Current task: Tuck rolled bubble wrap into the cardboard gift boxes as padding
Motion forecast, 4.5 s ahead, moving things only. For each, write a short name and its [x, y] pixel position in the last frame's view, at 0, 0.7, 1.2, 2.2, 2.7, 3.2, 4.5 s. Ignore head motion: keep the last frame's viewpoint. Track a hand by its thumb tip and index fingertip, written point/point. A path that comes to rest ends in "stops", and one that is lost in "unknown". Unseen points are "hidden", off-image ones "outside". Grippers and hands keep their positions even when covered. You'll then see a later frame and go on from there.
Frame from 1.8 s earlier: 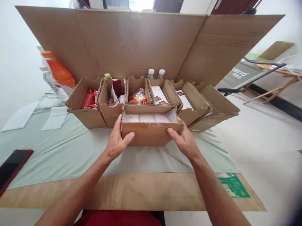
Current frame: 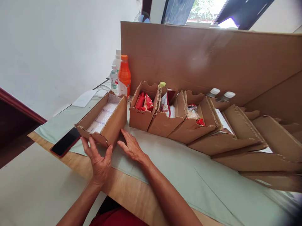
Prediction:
open cardboard box with white packets: [105, 121] [120, 101] [117, 103] stops
bubble wrap sheet: hidden hidden hidden outside [261, 186] [206, 192] [175, 188]
left hand: [112, 145]/[91, 135] [137, 121]/[120, 113] [135, 138]/[126, 126] [172, 183]/[177, 174] [171, 183]/[176, 174] [203, 185]/[197, 176] [162, 178]/[155, 182]
right hand: [117, 143]/[119, 130] [129, 149]/[124, 145] [123, 152]/[121, 148] outside outside [240, 220]/[235, 219] [209, 209]/[202, 198]

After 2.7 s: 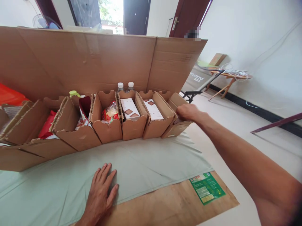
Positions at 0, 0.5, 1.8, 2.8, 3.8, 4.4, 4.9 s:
bubble wrap sheet: [156, 141] [125, 175] [107, 191] [111, 182] [114, 182] stops
loose bubble wrap roll: hidden hidden hidden hidden [107, 163] [107, 160] [101, 183]
left hand: [113, 182]/[115, 171] [110, 177]/[121, 164] [84, 195]/[84, 204] [119, 207]/[125, 188] [99, 183]/[107, 176] [102, 171]/[107, 163] [88, 193]/[97, 185]
right hand: [180, 96]/[184, 107] [138, 184]/[136, 186] [137, 183]/[133, 178] [146, 124]/[151, 126] unknown

